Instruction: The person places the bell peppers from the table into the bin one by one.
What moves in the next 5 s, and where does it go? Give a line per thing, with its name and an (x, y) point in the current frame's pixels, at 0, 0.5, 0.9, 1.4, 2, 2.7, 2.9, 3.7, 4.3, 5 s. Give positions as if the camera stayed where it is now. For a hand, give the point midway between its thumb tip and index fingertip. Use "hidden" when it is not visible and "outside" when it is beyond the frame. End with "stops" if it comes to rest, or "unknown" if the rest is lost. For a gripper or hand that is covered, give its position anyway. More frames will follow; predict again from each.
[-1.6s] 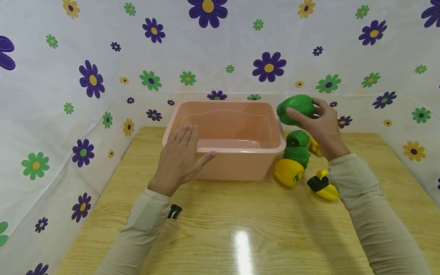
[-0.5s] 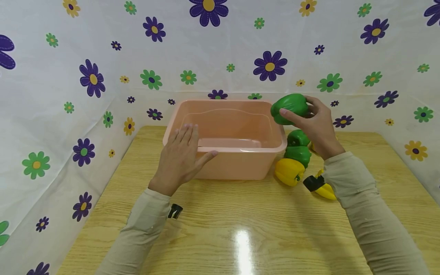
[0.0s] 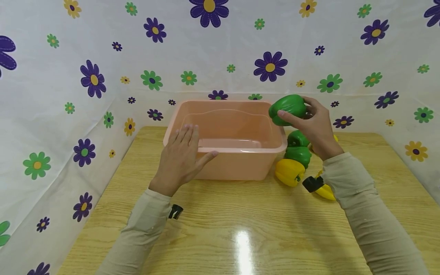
green bell pepper: (288, 110) (286, 111) (285, 111) (262, 123) (222, 143) stops
right hand: (277, 106) (275, 106) (275, 106) (276, 105) (283, 104) (299, 114) (304, 118) (314, 139) unknown

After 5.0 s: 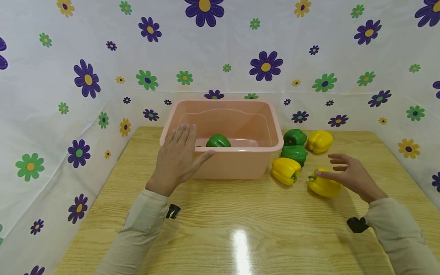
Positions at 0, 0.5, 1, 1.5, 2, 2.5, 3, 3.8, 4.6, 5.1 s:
yellow bell pepper: (324, 183) (324, 183) (324, 183) (324, 182) (324, 182) (324, 182) (324, 182) (324, 174) (323, 162) (321, 153)
right hand: (310, 162) (309, 166) (307, 169) (308, 172) (307, 174) unknown

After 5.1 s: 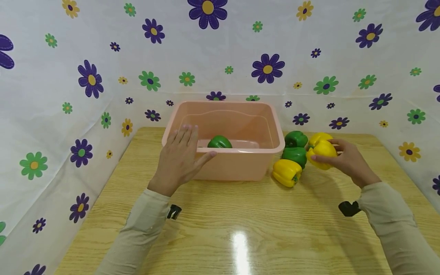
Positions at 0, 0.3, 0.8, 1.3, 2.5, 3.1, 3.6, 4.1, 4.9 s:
yellow bell pepper: (322, 154) (321, 150) (318, 141) (313, 133) (303, 121) (299, 118) (295, 116) (293, 115) (290, 114)
right hand: (308, 147) (304, 143) (304, 134) (300, 126) (291, 115) (287, 112) (284, 111) (282, 109) (279, 107)

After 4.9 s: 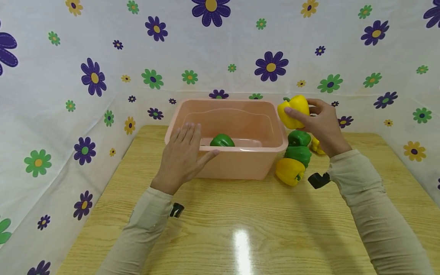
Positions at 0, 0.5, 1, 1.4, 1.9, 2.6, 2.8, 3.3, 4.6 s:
yellow bell pepper: (294, 112) (292, 112) (290, 112) (288, 112) (287, 113) (285, 113) (285, 113) (246, 141) (246, 141)

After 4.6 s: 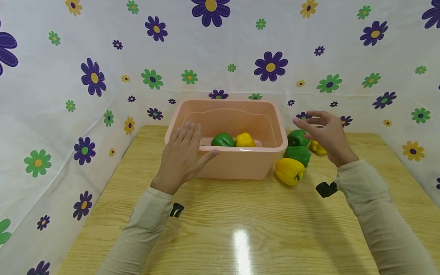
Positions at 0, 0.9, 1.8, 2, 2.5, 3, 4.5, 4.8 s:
right hand: (290, 117) (288, 134) (283, 148) (282, 150) (280, 153) (280, 156) (278, 163) (277, 164)

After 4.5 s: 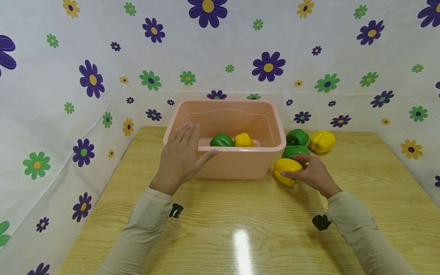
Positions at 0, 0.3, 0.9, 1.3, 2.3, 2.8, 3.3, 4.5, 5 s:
yellow bell pepper: (288, 172) (288, 172) (287, 172) (287, 172) (287, 172) (288, 169) (294, 161) (305, 130) (306, 119)
right hand: (276, 163) (276, 164) (274, 166) (274, 166) (274, 168) (275, 164) (280, 157) (291, 129) (291, 119)

